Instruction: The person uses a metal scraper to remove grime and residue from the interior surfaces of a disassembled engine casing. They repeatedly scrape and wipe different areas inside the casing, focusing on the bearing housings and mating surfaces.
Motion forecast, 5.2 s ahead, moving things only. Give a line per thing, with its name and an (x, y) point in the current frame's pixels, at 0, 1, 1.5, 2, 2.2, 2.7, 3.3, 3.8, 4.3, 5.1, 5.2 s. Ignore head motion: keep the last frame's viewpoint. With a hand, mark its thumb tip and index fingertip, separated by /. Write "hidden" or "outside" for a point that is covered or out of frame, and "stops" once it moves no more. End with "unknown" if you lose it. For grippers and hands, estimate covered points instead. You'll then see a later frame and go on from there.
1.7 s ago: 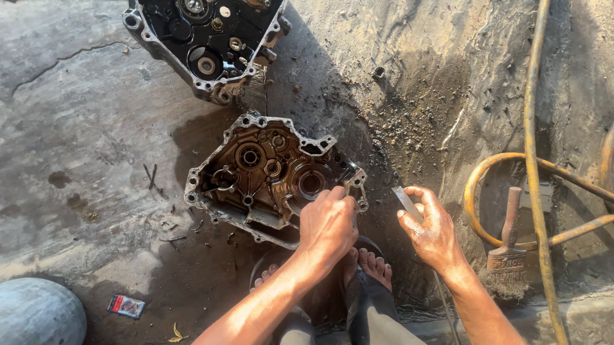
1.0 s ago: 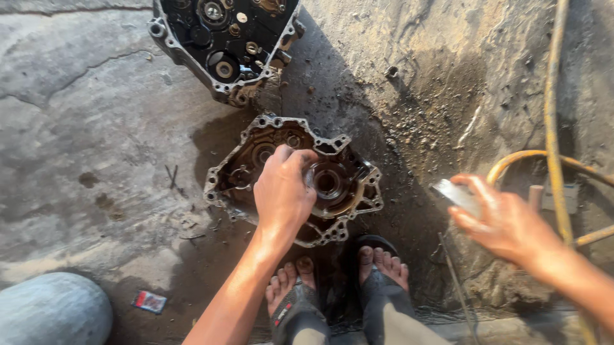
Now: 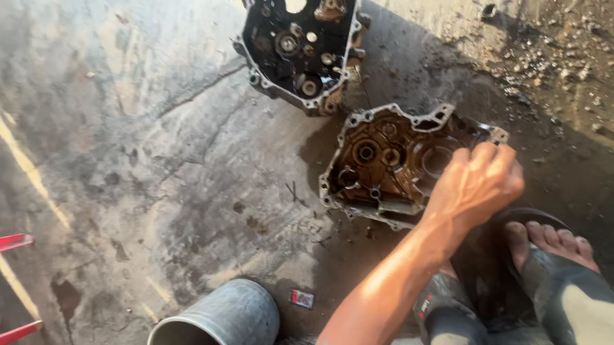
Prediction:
left hand: (504, 172)/(503, 171) (426, 164)/(423, 164) (414, 166)/(420, 151) (507, 192)/(485, 186) (492, 194)/(486, 187) (467, 159)/(460, 159) (457, 178)/(462, 174) (477, 180)/(477, 176) (480, 183)/(473, 178) (475, 204)/(476, 201) (481, 202)/(478, 199)
right hand: (516, 244)/(527, 228) (554, 227)/(532, 186) (551, 226)/(555, 195) (543, 226)/(543, 196) (544, 225)/(546, 196) (557, 223)/(558, 192) (551, 221)/(557, 192) (555, 225)/(551, 192) (554, 223)/(553, 192) (546, 223)/(550, 194) (547, 224)/(550, 194)

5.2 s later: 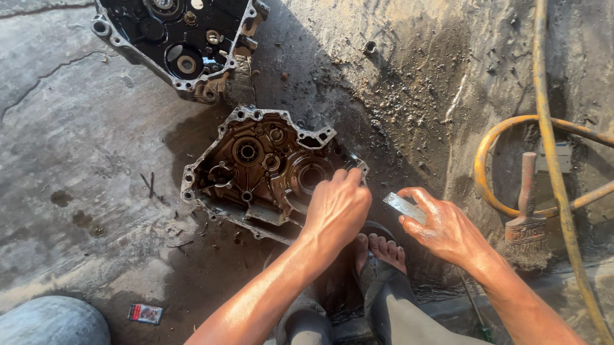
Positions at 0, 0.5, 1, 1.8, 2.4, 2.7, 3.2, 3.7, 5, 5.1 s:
left hand: (356, 203)/(354, 201) (356, 203)/(358, 197) (362, 209)/(359, 197) (356, 174)/(355, 166) (345, 186)/(337, 186) (310, 200)/(312, 182) (356, 188)/(353, 186) (324, 165)/(323, 162) (358, 205)/(358, 197) (357, 205)/(355, 196)

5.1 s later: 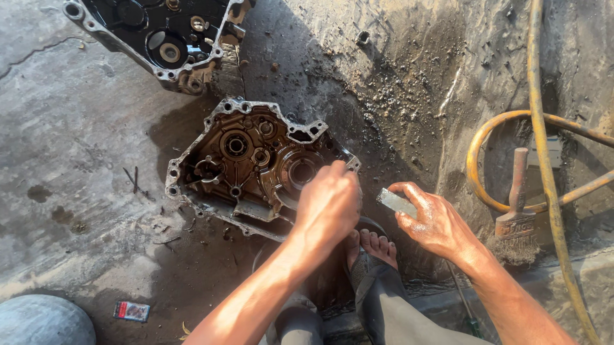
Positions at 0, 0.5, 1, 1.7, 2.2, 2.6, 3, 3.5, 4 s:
flat metal scraper blade: (397, 203) (398, 203) (390, 198) (377, 201) (339, 213) (357, 190) (350, 194) (361, 184) (348, 213)
left hand: (348, 200)/(346, 191) (321, 171)/(320, 167) (311, 248)/(312, 207) (290, 239)/(297, 205) (291, 238)/(299, 205) (292, 242)/(297, 207) (292, 235)/(296, 203) stops
right hand: (400, 216)/(392, 187) (402, 217)/(395, 189) (397, 206)/(396, 196) (381, 200)/(377, 190) (349, 207)/(350, 198) (351, 194)/(354, 187) (352, 181)/(357, 173) (362, 181)/(365, 176) (354, 203)/(354, 196)

